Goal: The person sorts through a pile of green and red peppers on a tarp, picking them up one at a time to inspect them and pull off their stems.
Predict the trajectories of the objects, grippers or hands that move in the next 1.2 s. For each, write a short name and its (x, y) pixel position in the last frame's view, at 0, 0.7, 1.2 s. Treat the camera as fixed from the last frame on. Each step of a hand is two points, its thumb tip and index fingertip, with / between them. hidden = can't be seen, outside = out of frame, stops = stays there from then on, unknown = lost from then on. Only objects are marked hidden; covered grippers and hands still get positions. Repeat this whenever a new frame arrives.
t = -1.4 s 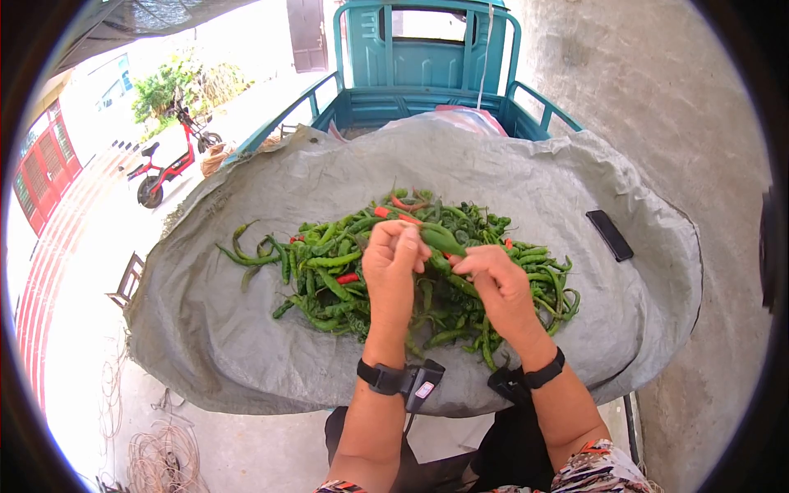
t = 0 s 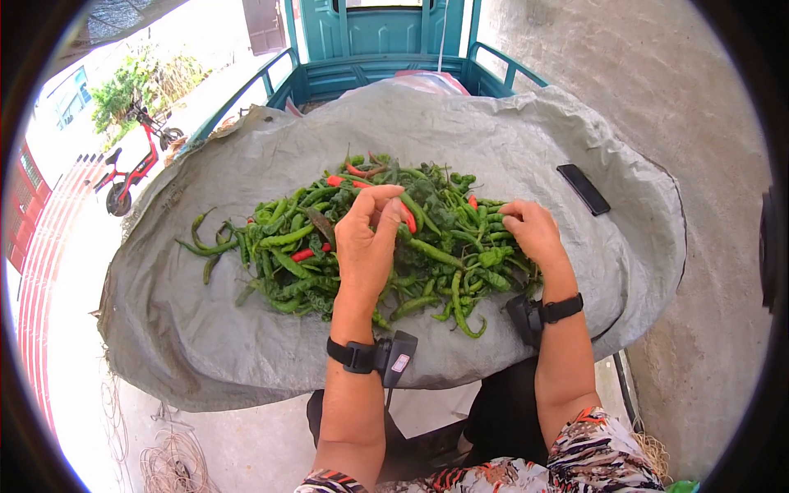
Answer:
left hand: (394, 202)/(398, 192) (429, 225)/(422, 196) (425, 217)/(419, 205)
right hand: (508, 219)/(504, 214) (505, 189)/(513, 175) (512, 179)/(493, 173)

